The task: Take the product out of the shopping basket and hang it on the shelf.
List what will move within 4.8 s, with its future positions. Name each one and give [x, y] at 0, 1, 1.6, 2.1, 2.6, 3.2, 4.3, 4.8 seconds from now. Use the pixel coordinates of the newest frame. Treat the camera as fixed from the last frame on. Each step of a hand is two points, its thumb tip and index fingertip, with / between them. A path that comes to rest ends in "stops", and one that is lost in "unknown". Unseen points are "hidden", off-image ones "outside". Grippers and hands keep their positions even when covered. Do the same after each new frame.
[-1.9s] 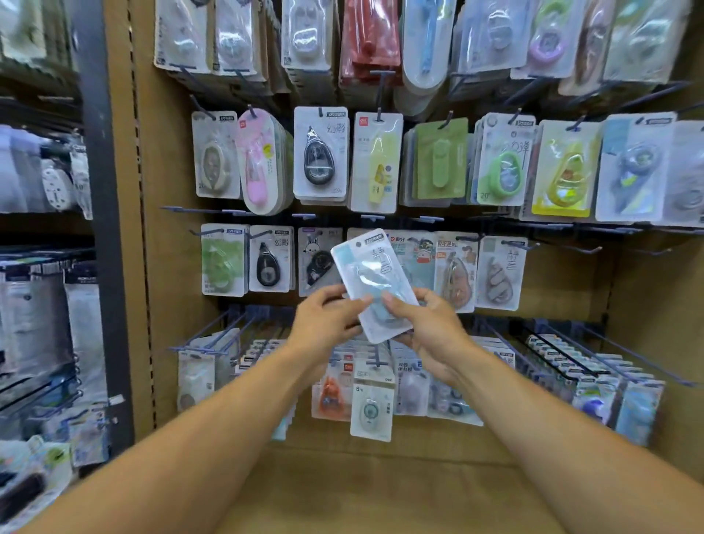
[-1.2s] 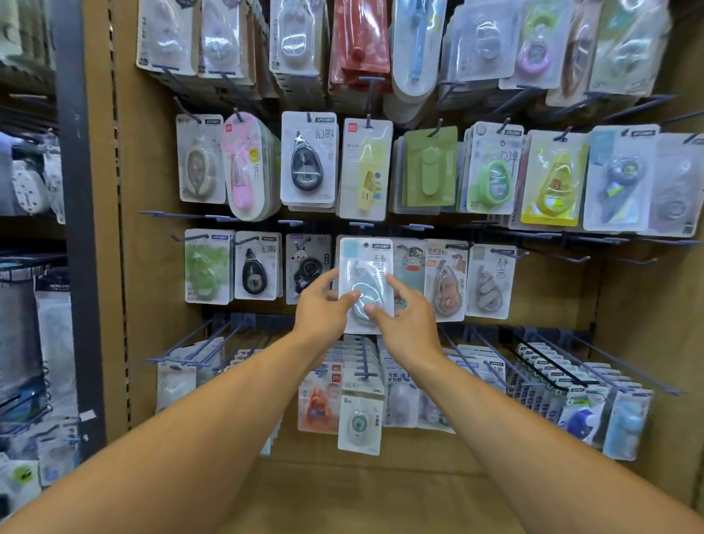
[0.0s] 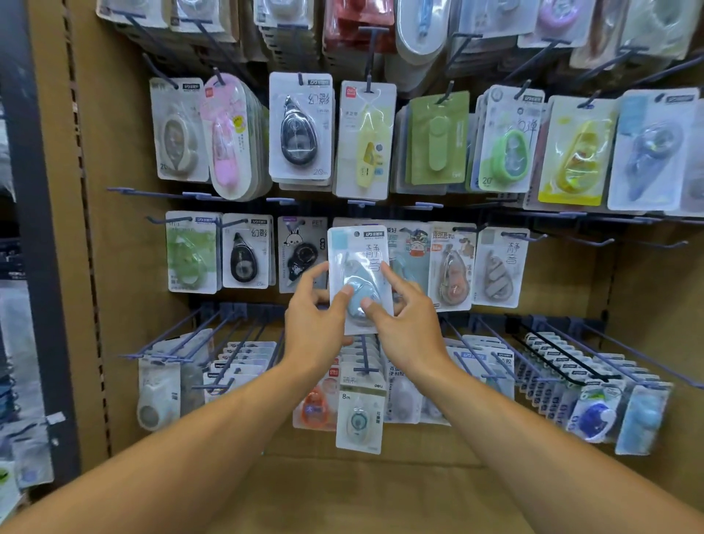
pale teal correction tape pack: [360, 277] [359, 272] [357, 260] [360, 313] hidden hidden hidden hidden
left hand: [347, 285]/[330, 260] [342, 275]/[328, 249] [345, 291]/[338, 264] [332, 425]/[342, 402] outside outside outside outside
right hand: [364, 294]/[384, 256] [364, 287]/[387, 255] [365, 285]/[376, 255] [372, 372]/[366, 347] outside outside outside outside

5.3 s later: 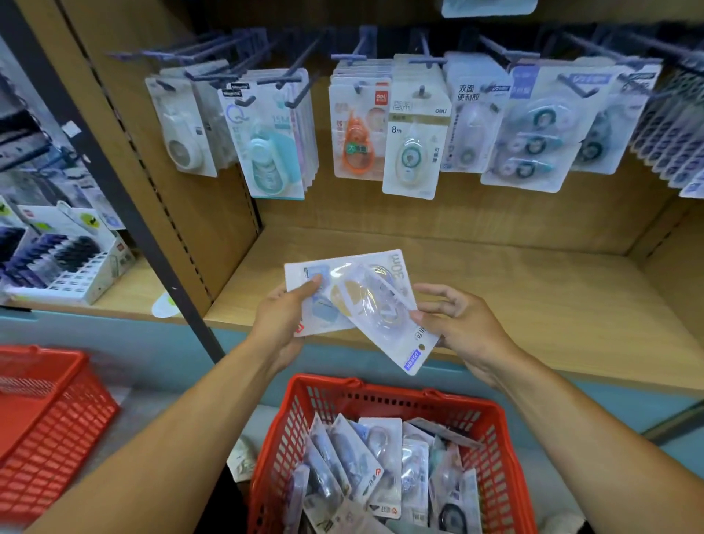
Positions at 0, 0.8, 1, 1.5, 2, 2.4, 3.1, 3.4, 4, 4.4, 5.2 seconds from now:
small white and yellow tape pack: [383, 316] [378, 392] [379, 357] [390, 387] [341, 349] [326, 353] [324, 323] [328, 333] [359, 323] [361, 332] [343, 312]
blue 30m correction tape pack: [341, 292] [364, 341] [378, 322] [395, 400] [324, 344] [311, 342] [308, 312] [303, 356] hidden hidden hidden
blue 30m correction tape pack: [355, 457] [355, 457] [355, 457] [355, 457] [355, 457] [355, 457] [340, 449] [373, 450] [414, 378] [438, 355] [432, 340]
blue 30m correction tape pack: [330, 455] [330, 455] [330, 455] [330, 455] [330, 455] [330, 455] [326, 430] [337, 447] [367, 414] [410, 396] [393, 367]
blue 30m correction tape pack: [320, 472] [320, 472] [320, 472] [320, 472] [320, 472] [328, 448] [340, 409] [334, 409] [341, 412] [370, 372] [371, 308]
left hand: [323, 283]/[327, 278] [371, 318]/[359, 312] [364, 290]/[374, 307] [391, 386]/[405, 361] [351, 375]/[334, 332] [333, 379]/[313, 337] [331, 351]/[310, 311] [342, 355]/[325, 315] [383, 329]/[377, 296] [400, 368]/[392, 316] [388, 332]/[370, 306]
right hand: [412, 316]/[413, 291] [380, 342]/[388, 317] [392, 316]/[405, 297] [388, 306]/[406, 306] [398, 323]/[397, 329] [328, 487]/[356, 424] [358, 431]/[363, 409] [410, 394]/[401, 382] [415, 327]/[417, 303] [412, 295]/[431, 279] [420, 279]/[442, 290]

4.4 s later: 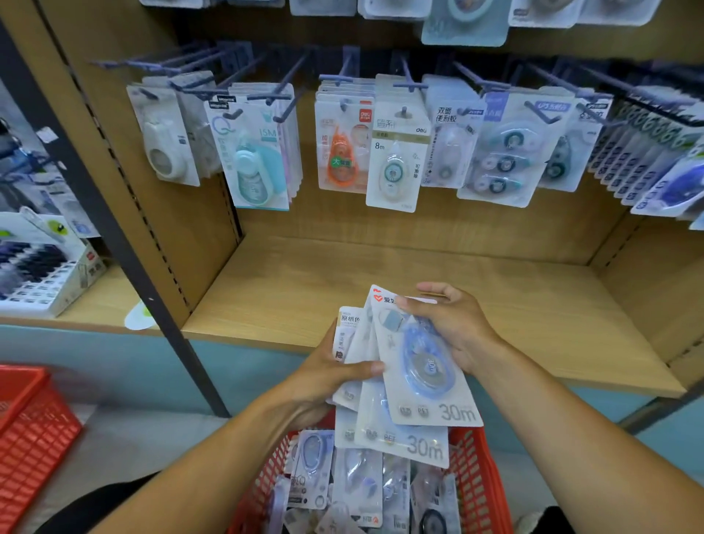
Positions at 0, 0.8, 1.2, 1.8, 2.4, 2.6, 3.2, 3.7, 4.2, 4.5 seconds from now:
small white and yellow tape pack: [348, 341] [330, 322] [337, 329] [306, 308] [309, 267] [333, 240] [458, 107] outside outside outside
blue 30m correction tape pack: [425, 361] [419, 348] [400, 357] [376, 328] [425, 277] [555, 261] hidden outside outside outside
blue 30m correction tape pack: [398, 402] [380, 374] [379, 390] [358, 355] [396, 339] [445, 330] outside outside outside outside
blue 30m correction tape pack: [359, 380] [358, 317] [354, 324] [326, 296] [342, 259] [433, 188] hidden hidden hidden hidden
left hand: [385, 376]/[376, 325] [372, 340]/[354, 315] [386, 353]/[363, 321] [354, 314]/[326, 293] [369, 275]/[335, 245] [404, 256]/[363, 216] [595, 147]/[547, 95] outside outside outside
right hand: [395, 304]/[413, 289] [403, 288]/[423, 299] [393, 287]/[410, 296] [360, 347]/[403, 274] [404, 305]/[450, 243] [430, 283]/[478, 219] [660, 140]/outside outside outside outside

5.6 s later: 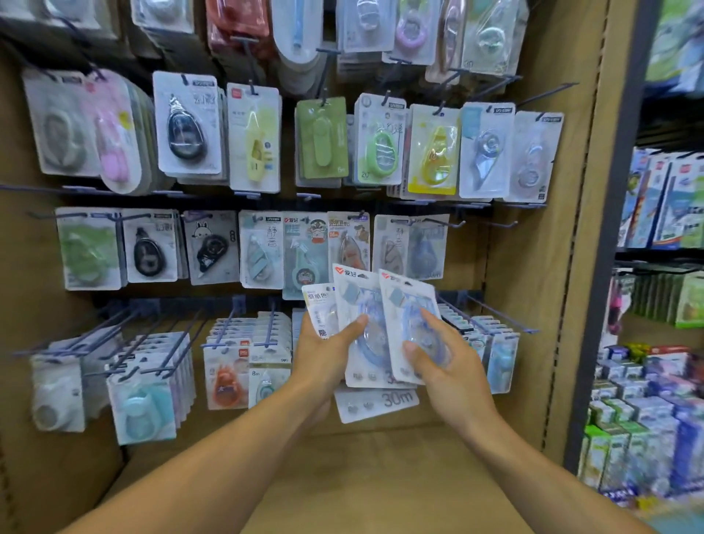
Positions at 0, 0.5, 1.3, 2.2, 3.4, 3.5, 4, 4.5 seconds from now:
small white and yellow tape pack: [321, 313] [350, 302] [344, 313] [374, 336] [386, 329] [385, 330] [366, 329] [333, 325]
blue 30m correction tape pack: hidden hidden [387, 393] [399, 393] [394, 381] [391, 381] [371, 382] [328, 384]
blue 30m correction tape pack: [416, 328] [467, 261] [432, 249] [442, 247] hidden hidden hidden hidden
blue 30m correction tape pack: [368, 328] [406, 325] [393, 336] [425, 312] [444, 255] [441, 253] [431, 256] [431, 256]
left hand: [369, 320]/[345, 305] [401, 307]/[375, 292] [388, 319]/[363, 304] [382, 337]/[384, 319] [392, 321]/[366, 299] [389, 325]/[367, 304] [376, 324]/[347, 303] [341, 332]/[326, 317]
right hand: [405, 343]/[418, 307] [451, 279]/[471, 252] [437, 272]/[442, 248] [414, 328]/[427, 295] [433, 271]/[445, 244] [430, 271]/[438, 242] [391, 297]/[391, 280] [317, 369]/[328, 295]

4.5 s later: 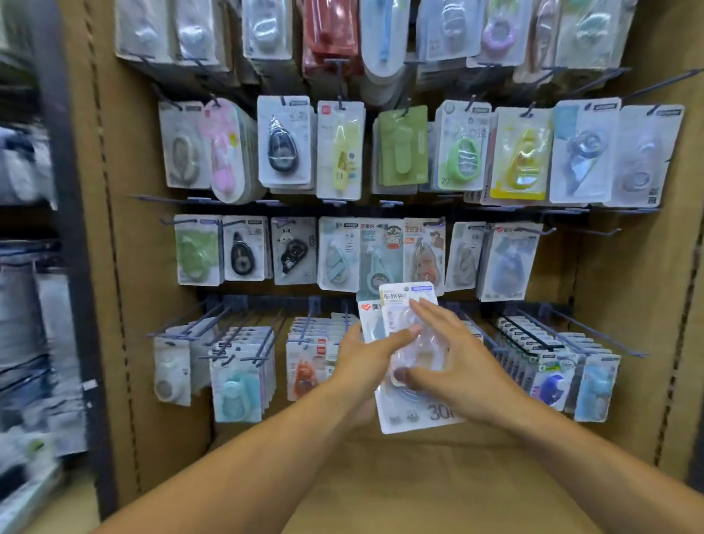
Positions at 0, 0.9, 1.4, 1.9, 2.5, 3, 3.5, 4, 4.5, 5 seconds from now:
small white and yellow tape pack: [412, 330] [209, 291] [269, 259] [270, 261] [268, 258] [265, 250] [269, 258] [263, 252] [267, 260] [267, 270]
blue 30m correction tape pack: [407, 388] [206, 355] [202, 361] [226, 350] [216, 353] stops
left hand: [421, 337]/[404, 321] [201, 325]/[181, 315] [188, 327]/[175, 319] [214, 318]/[201, 311] [205, 322]/[191, 315] [201, 321]/[185, 314] stops
right hand: [398, 372]/[408, 300] [226, 320]/[220, 272] [275, 292]/[276, 248] [265, 286]/[281, 246] [259, 285]/[278, 246] [252, 274]/[277, 236] [260, 282]/[280, 241] [257, 273]/[274, 233] [261, 283]/[278, 241] [262, 293]/[280, 252]

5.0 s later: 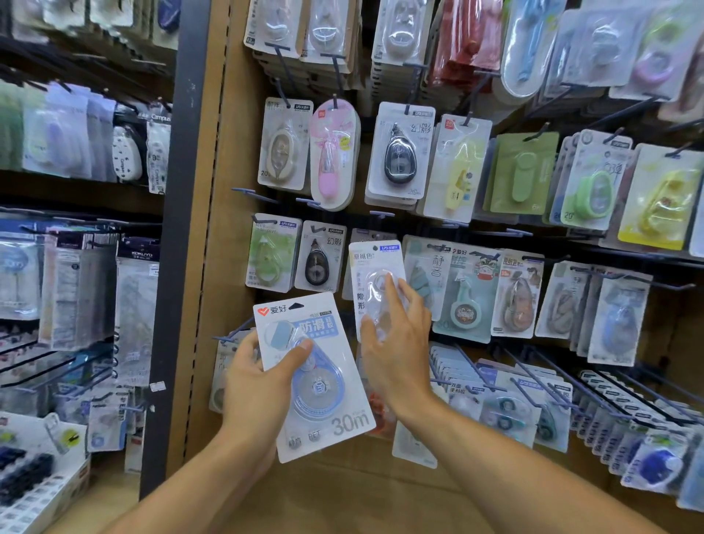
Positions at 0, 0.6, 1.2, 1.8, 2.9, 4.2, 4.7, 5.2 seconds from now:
small white and yellow tape pack: [378, 288] [377, 278] [375, 261] [382, 267] [382, 267] hidden hidden hidden
blue 30m correction tape pack: [315, 377] [318, 374] [329, 373] [434, 353] [427, 283] hidden hidden hidden
left hand: [306, 339]/[287, 326] [309, 336]/[290, 324] [326, 336]/[310, 318] [435, 329]/[417, 324] [426, 321]/[405, 297] outside outside outside
right hand: [366, 312]/[389, 270] [365, 296]/[389, 260] [371, 299]/[378, 267] [420, 407]/[448, 324] [427, 318]/[439, 276] outside outside outside

